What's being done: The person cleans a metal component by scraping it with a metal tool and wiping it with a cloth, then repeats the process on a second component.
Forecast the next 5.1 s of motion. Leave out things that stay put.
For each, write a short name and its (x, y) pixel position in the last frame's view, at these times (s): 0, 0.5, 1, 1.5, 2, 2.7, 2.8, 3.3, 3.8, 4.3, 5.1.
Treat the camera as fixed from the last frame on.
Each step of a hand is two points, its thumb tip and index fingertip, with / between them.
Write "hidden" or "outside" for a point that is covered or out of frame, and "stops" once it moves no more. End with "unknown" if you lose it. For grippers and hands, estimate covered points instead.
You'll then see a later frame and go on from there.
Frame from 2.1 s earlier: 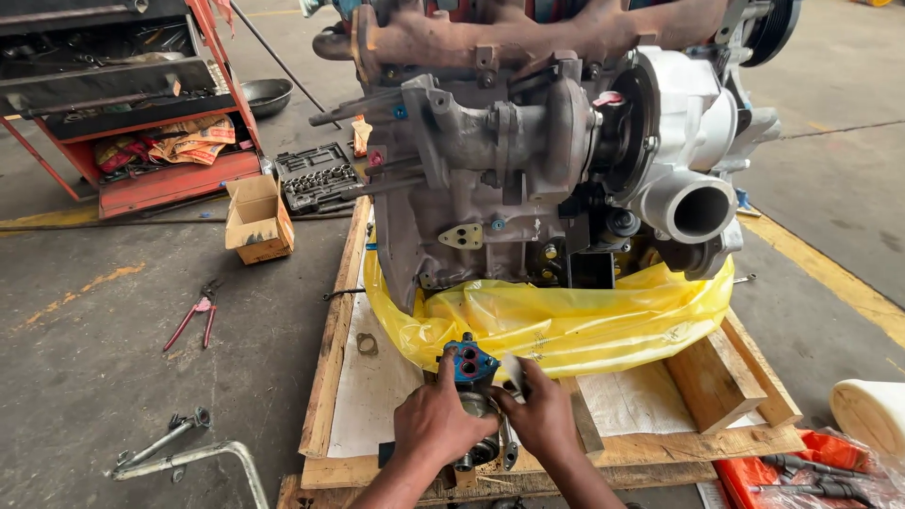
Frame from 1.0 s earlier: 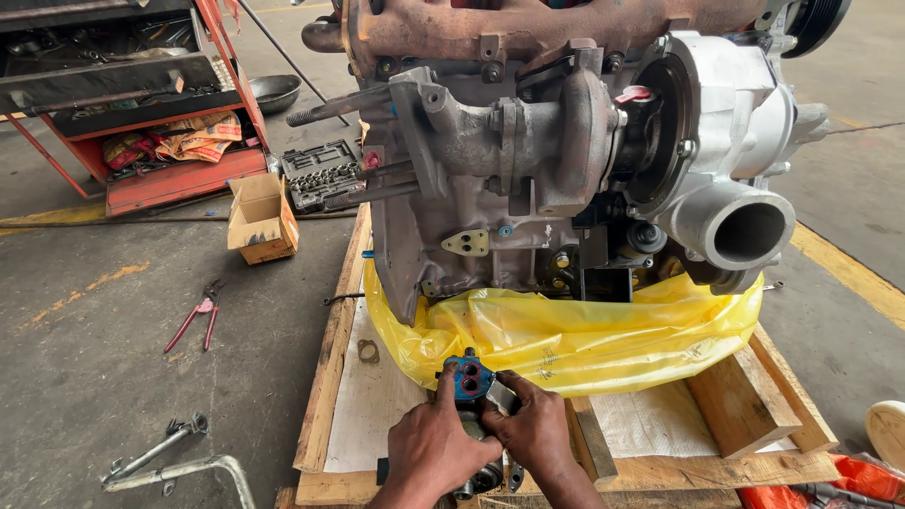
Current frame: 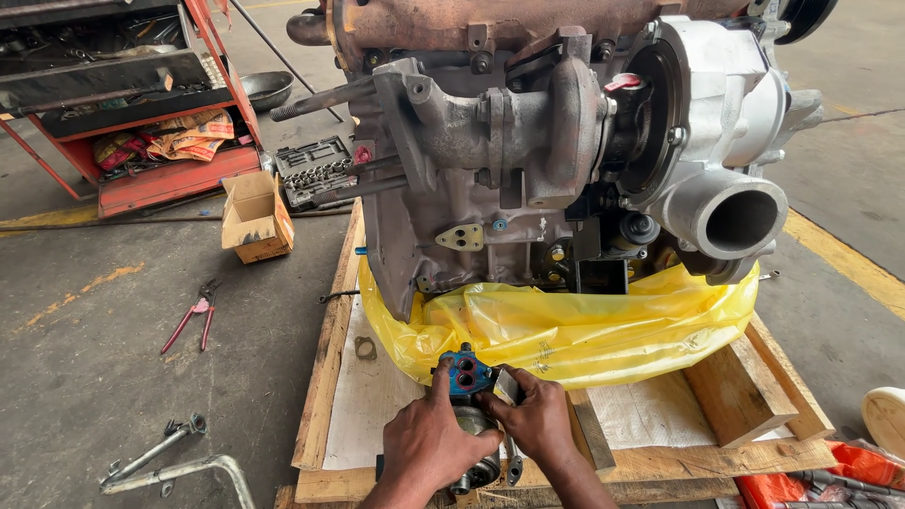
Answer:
flat metal scraper: (509, 390) (541, 392) (503, 405) (498, 403) (499, 394) (505, 398) (494, 400) (504, 396) (507, 403) (498, 417) (512, 416)
left hand: (492, 438)/(435, 360) (488, 438)/(434, 358) (483, 434)/(436, 357) (484, 437)/(436, 355) (483, 443)/(436, 356) (488, 451)/(436, 356) (489, 453)/(438, 356) (490, 452)/(438, 358) (483, 453)/(439, 358) (475, 453)/(442, 353) (486, 451)/(434, 357)
right hand: (481, 399)/(495, 368) (539, 408)/(535, 405) (513, 407)/(510, 415) (504, 409)/(511, 412) (524, 402)/(518, 400) (534, 402)/(526, 402) (515, 406)/(510, 400) (543, 401)/(527, 398) (519, 416)/(520, 415) (515, 427)/(511, 423) (513, 423)/(516, 426)

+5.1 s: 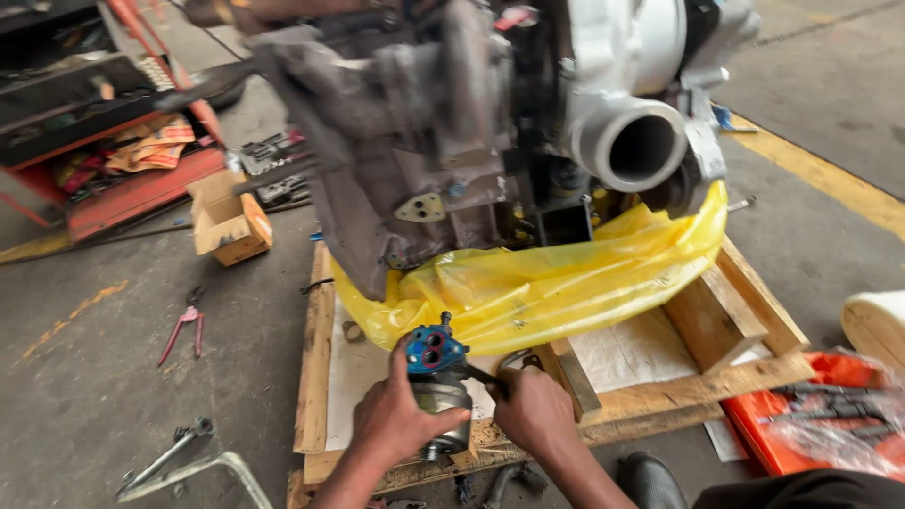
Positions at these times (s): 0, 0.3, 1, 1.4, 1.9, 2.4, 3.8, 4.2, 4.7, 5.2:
metal oil cooler housing with blue flange: (438, 387) (442, 387) (446, 392) (456, 383) (458, 383) (457, 393) (450, 409) stops
flat metal scraper: (491, 380) (492, 397) (506, 385) (518, 387) (518, 426) (521, 425) (461, 447) (467, 450) stops
left hand: (462, 418)/(403, 335) (441, 412)/(390, 339) (392, 342)/(394, 334) (384, 333)/(406, 334) (393, 331)/(405, 331) (417, 405)/(394, 368) (428, 454)/(410, 418) stops
right hand: (491, 387)/(496, 389) (471, 406)/(492, 399) (481, 401)/(494, 387) (509, 369)/(500, 378) (508, 363)/(497, 381) (500, 351)/(486, 369) (462, 455)/(456, 475) (470, 458)/(465, 473) (468, 465)/(465, 483) (477, 465)/(480, 469)

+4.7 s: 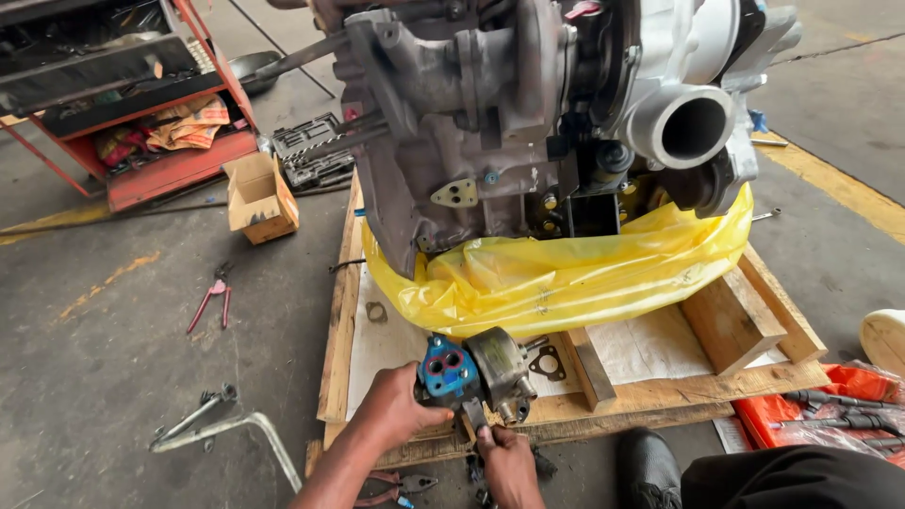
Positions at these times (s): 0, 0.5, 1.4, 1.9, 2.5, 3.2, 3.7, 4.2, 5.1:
right hand: (479, 431)/(475, 448) (486, 434)/(488, 439) (477, 432)/(471, 451) (484, 432)/(483, 446) (480, 413)/(471, 434) (472, 433)/(470, 457) (479, 423)/(476, 454) (471, 414)/(465, 442) (477, 412)/(470, 440)

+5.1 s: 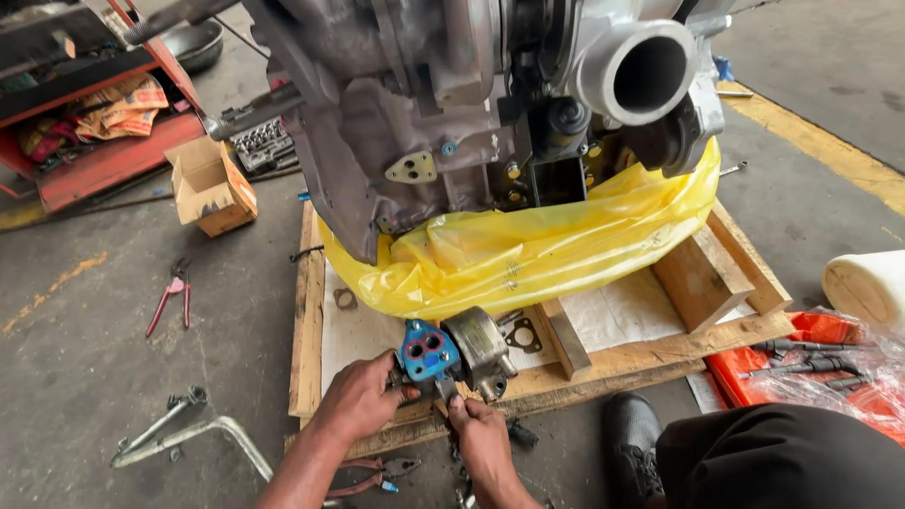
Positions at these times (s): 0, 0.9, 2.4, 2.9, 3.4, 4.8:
flat metal scraper: (450, 396) (444, 403) (468, 400) stops
right hand: (454, 399)/(448, 428) (450, 410)/(451, 437) (471, 406)/(468, 435) (473, 397)/(471, 428) (470, 395)/(474, 431) (475, 402)/(480, 437)

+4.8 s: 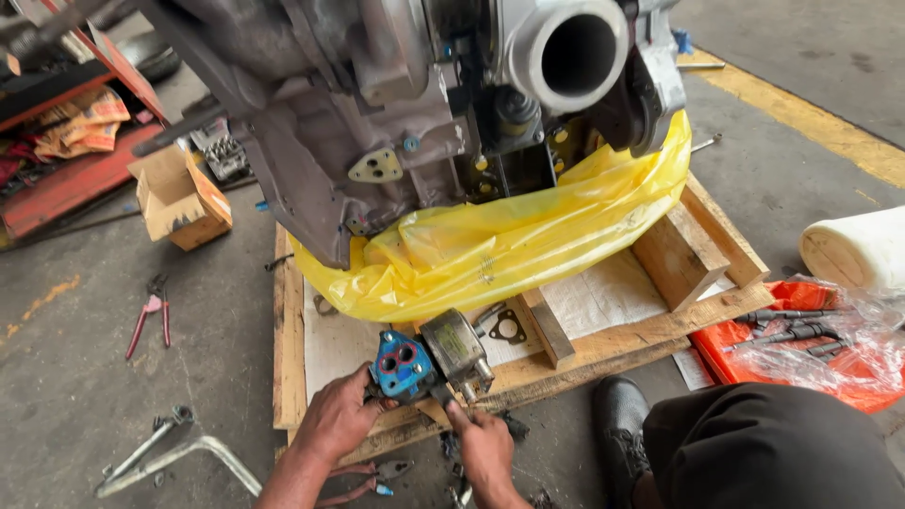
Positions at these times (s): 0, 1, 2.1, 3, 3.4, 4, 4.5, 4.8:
flat metal scraper: (445, 399) (448, 398) (442, 389) (448, 395) (447, 391) (454, 432) (461, 443) (459, 415)
right hand: (452, 403)/(460, 438) (454, 405)/(461, 441) (448, 391)/(455, 433) (452, 398)/(466, 427) (455, 398)/(462, 430) (469, 448)/(473, 445) (477, 468)/(478, 463) (468, 455)/(478, 414)

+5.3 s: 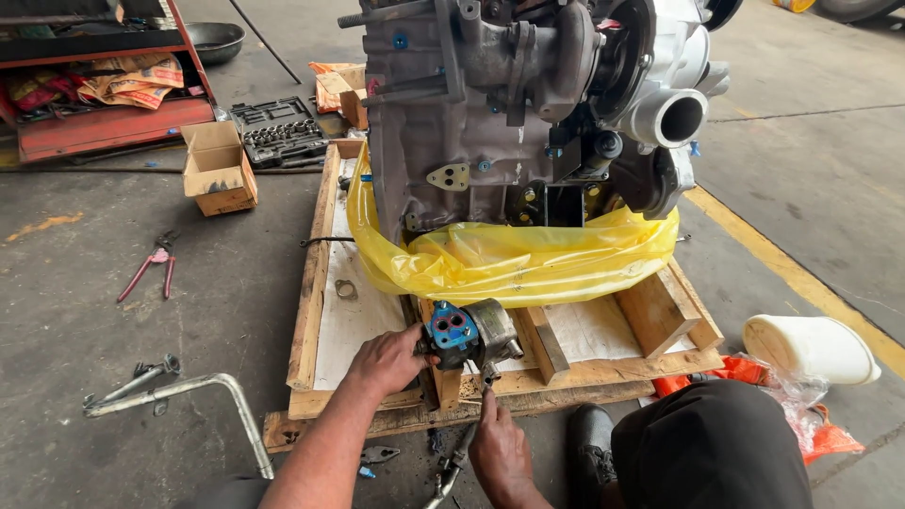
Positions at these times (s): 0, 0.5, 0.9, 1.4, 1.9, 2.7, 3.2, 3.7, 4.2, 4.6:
flat metal scraper: (484, 387) (509, 381) (484, 369) (486, 387) (502, 365) (481, 345) (491, 408) (488, 378) (480, 362) (477, 356)
right hand: (493, 422)/(494, 390) (506, 403)/(515, 373) (488, 401)/(498, 367) (490, 418)/(493, 391) (509, 391)/(513, 370) (477, 353)/(476, 339) (472, 419)/(476, 426) (492, 392)/(502, 374) (490, 384)/(495, 365) (495, 368)/(484, 350)

